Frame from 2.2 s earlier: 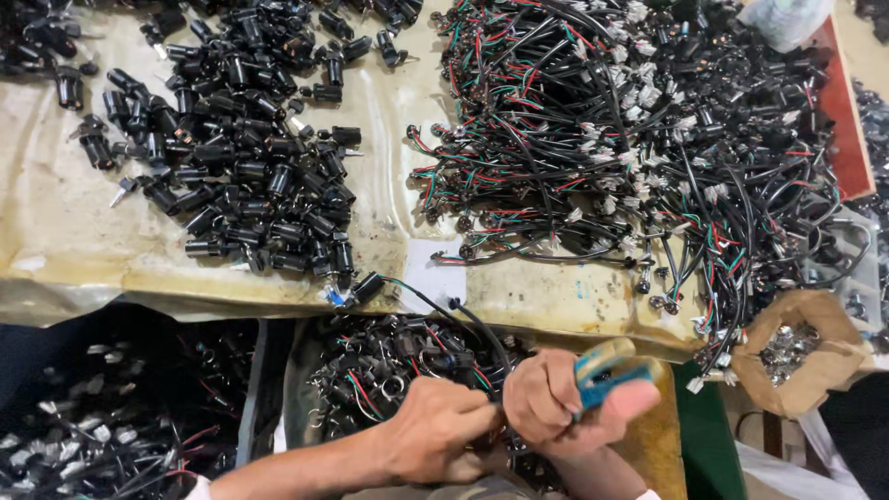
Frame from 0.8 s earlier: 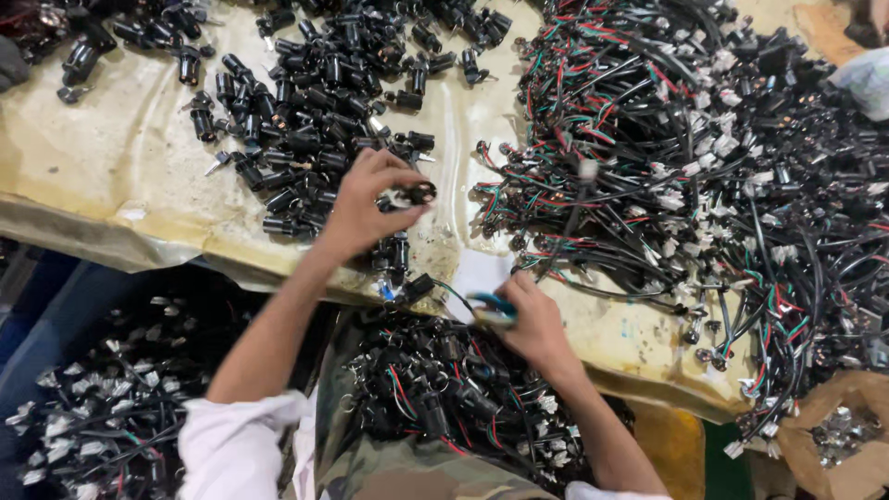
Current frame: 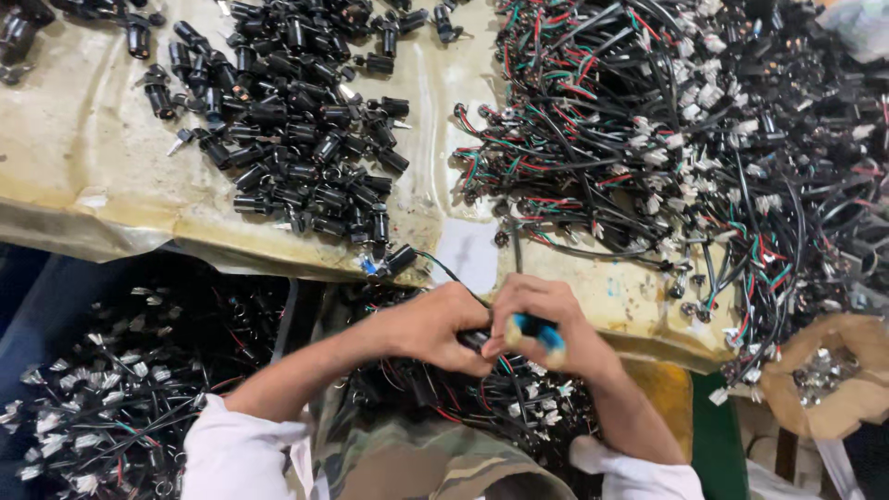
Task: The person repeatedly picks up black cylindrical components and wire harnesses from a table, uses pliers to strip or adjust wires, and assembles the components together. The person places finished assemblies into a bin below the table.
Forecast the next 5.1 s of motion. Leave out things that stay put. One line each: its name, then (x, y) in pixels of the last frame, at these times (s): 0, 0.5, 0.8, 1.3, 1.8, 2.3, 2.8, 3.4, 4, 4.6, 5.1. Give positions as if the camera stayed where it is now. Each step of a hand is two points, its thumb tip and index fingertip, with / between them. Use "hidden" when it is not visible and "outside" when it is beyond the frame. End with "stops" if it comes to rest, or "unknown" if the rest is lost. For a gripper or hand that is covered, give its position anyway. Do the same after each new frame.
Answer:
blue-handled pliers: (533, 335) (625, 368) (631, 328) (548, 223) (478, 261) (627, 338) (662, 386) (558, 240) (490, 250) (524, 263) (531, 312)
black lock cylinder: (472, 340) (508, 398) (498, 369) hidden hidden hidden hidden hidden hidden hidden hidden
black wire harness: (517, 264) (530, 311) (528, 302) hidden hidden hidden hidden hidden hidden hidden hidden
black lock cylinder: hidden hidden hidden hidden (443, 221) (485, 311) (500, 361) (454, 409) hidden hidden hidden
black wire harness: hidden hidden hidden hidden (558, 233) (580, 243) (505, 287) (528, 410) hidden hidden hidden
black lock cylinder: hidden hidden hidden hidden hidden hidden hidden hidden (388, 173) (454, 251) (479, 310)
black wire harness: hidden hidden hidden hidden hidden hidden hidden hidden hidden (566, 236) (478, 250)
left hand: (484, 369)/(485, 349) (518, 419)/(502, 395) (506, 401)/(501, 375) (420, 224)/(430, 202) (462, 245)/(446, 214) (497, 336)/(505, 309) (517, 373)/(504, 354) (458, 422)/(492, 401) (383, 178)/(396, 164) (484, 271)/(475, 257) (495, 341)/(493, 312)
right hand: (506, 349)/(507, 325) (682, 393)/(601, 396) (632, 336)/(596, 350) (515, 223)/(529, 217) (469, 277)/(486, 260) (555, 309)/(558, 293) (701, 436)/(620, 382) (518, 251)/(533, 236) (474, 258)/(493, 253) (496, 272)/(507, 263) (496, 304)/(516, 297)

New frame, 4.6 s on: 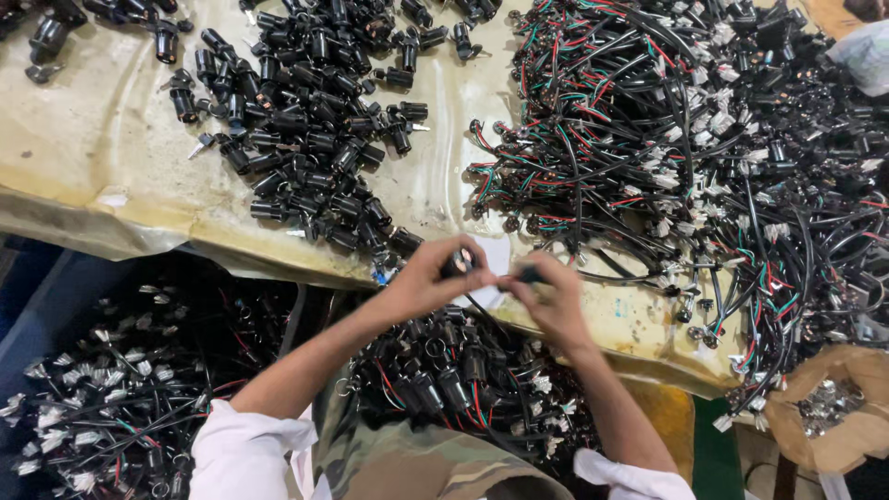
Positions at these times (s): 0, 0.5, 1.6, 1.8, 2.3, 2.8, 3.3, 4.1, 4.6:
blue-handled pliers: (529, 275) (538, 326) (533, 258) (490, 274) (502, 297) (532, 354) (628, 389) (520, 238) (520, 238)
bundle of wired lock assemblies: (458, 375) (458, 375) (458, 375) (458, 375) (458, 375) (458, 375) (458, 375) (458, 375) (474, 409)
black lock cylinder: (461, 261) (484, 321) hidden hidden hidden hidden hidden hidden hidden
black wire harness: (572, 250) (486, 262) hidden hidden hidden hidden hidden hidden hidden
black lock cylinder: (404, 242) (404, 242) (412, 229) (414, 227) (476, 284) (481, 344) (506, 391) hidden hidden
black wire harness: hidden hidden hidden (540, 246) (553, 257) (475, 280) (528, 313) hidden hidden
left hand: (490, 281)/(481, 267) (499, 352)/(498, 323) (414, 258)/(435, 221) (413, 236)/(417, 215) (481, 302)/(492, 278) (484, 385)/(493, 359) (520, 407)/(509, 379) (492, 304)/(494, 271) (530, 401)/(486, 371)
right hand: (501, 283)/(512, 274) (502, 316)/(523, 310) (511, 256)/(521, 241) (472, 282)/(490, 273) (500, 295)/(504, 273) (496, 339)/(495, 327) (662, 418)/(592, 404) (546, 300)/(571, 270) (538, 440)/(507, 442)

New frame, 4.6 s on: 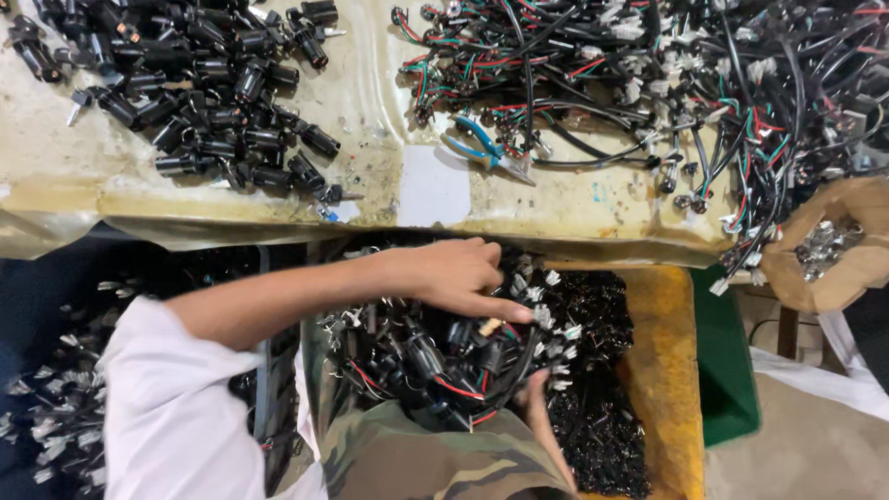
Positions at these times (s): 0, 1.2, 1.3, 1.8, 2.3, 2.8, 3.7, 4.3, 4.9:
blue-handled pliers: (488, 150) (488, 150) (488, 150) (488, 150) (488, 150) (488, 150) (443, 146) (458, 159) (481, 219)
bundle of wired lock assemblies: (444, 340) (445, 361) (427, 357) outside (48, 458) (48, 458) (48, 458) hidden hidden
heap of black lock cylinders: (215, 90) (215, 90) (215, 90) (215, 90) (215, 90) (215, 90) (215, 90) outside outside
left hand: (509, 320)/(465, 299) (457, 326)/(453, 285) (426, 322)/(410, 278) outside (101, 435)/outside (259, 311)/(233, 313) (280, 322)/(264, 315) (276, 111)/(191, 14) outside
right hand: (531, 354)/(501, 361) (498, 362)/(459, 357) (467, 361)/(444, 351) outside (286, 281)/(290, 250) (379, 265)/(373, 240) (427, 169)/(459, 131) (443, 161)/(462, 140) (461, 220)/(481, 201)

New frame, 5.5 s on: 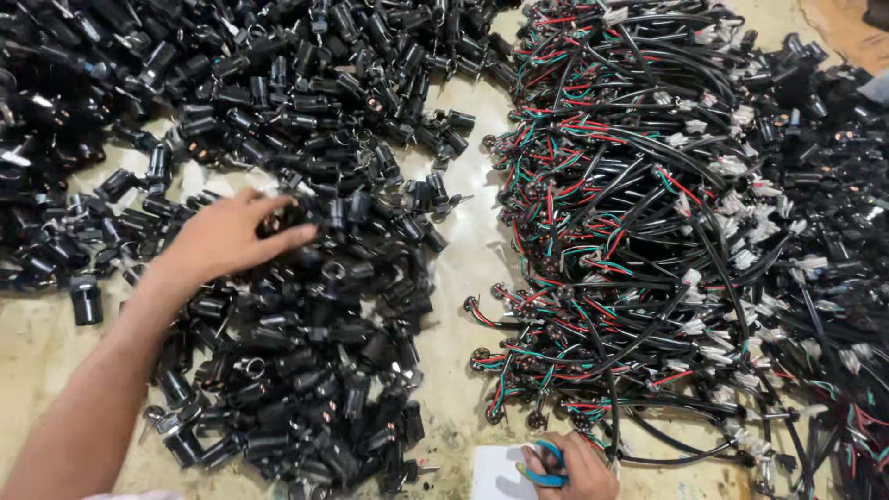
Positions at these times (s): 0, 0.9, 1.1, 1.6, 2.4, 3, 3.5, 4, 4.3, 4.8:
blue-handled pliers: (545, 465) (544, 468) (545, 473) (573, 461) hidden hidden (789, 233) (612, 445) (627, 389) (622, 402)
heap of black lock cylinders: (292, 319) (315, 330) (322, 325) (324, 277) (309, 255) stops
pile of wire harnesses: (625, 222) (625, 222) (625, 222) (625, 222) (620, 198) (638, 237) (677, 325) stops
left hand: (301, 232)/(279, 190) (366, 246)/(355, 198) (453, 100)/(445, 84) (438, 168)/(429, 158) (374, 343)/(349, 294) (396, 368)/(353, 329) (429, 479)/(413, 462) outside outside (500, 245)/(504, 210)
right hand: (526, 446)/(544, 434) (528, 453)/(544, 439) (530, 454)/(544, 444) (569, 467)/(561, 455) outside unknown

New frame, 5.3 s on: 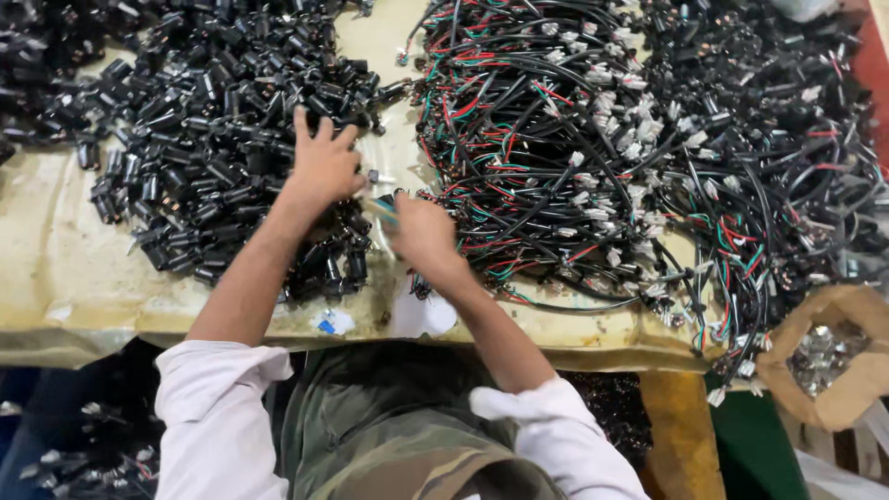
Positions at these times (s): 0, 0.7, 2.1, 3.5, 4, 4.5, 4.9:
blue-handled pliers: (386, 212) (452, 192) (400, 314) (435, 437) (504, 425) (498, 251) (575, 199)
heap of black lock cylinders: (236, 153) (171, 205) stops
black lock cylinder: hidden hidden (366, 238) (400, 437) (429, 476) (326, 481) (325, 456)
black wire harness: hidden hidden (446, 221) (426, 340) (412, 368) (379, 493) (415, 426)
left hand: (360, 182)/(350, 163) (368, 162)/(375, 144) (381, 248)/(363, 214) (418, 458)/(420, 430) (447, 486)/(435, 466) (362, 495)/(378, 475) (364, 393)/(368, 373)
right hand: (388, 232)/(401, 220) (427, 182)/(429, 181) (417, 322)/(392, 291) (421, 445)/(410, 435) (540, 456)/(494, 449) (464, 260)/(475, 241) (538, 199)/(527, 194)

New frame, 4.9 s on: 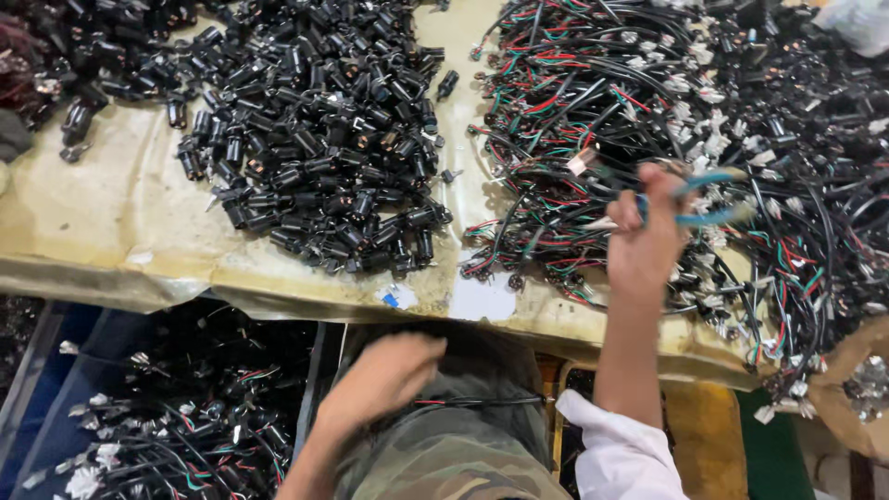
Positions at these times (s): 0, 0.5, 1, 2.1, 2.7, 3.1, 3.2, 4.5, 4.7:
blue-handled pliers: (674, 203) (462, 294) (558, 319) (582, 386) (766, 149) (475, 315) (475, 312) (518, 354) (563, 383)
black lock cylinder: (398, 418) (398, 390) (398, 390) hidden hidden hidden hidden hidden hidden
black lock cylinder: (425, 215) (419, 213) (455, 320) (491, 409) (439, 400) (411, 395) (411, 395) hidden hidden
black wire harness: (618, 174) (532, 221) (542, 248) (502, 329) (476, 401) (476, 401) (476, 401) hidden hidden
black lock cylinder: hidden hidden hidden hidden (425, 237) (433, 248) (430, 259) (448, 373) (483, 432)
black wire harness: hidden hidden hidden hidden (733, 133) (516, 237) (516, 240) (465, 304) (490, 333)
left hand: (423, 370)/(428, 353) (435, 230)/(425, 204) (472, 340)/(474, 321) (510, 440)/(495, 420) (411, 390)/(427, 366) (443, 261)/(438, 233) (449, 269)/(430, 248) (470, 381)/(467, 363) (495, 443)/(491, 423)
right hand: (637, 199)/(623, 194) (469, 308)/(469, 280) (495, 332)/(512, 313) (587, 375)/(552, 393) (771, 120)/(775, 111) (473, 324)/(470, 298) (474, 328)/(477, 305) (502, 370)/(501, 365) (593, 392)/(547, 402)

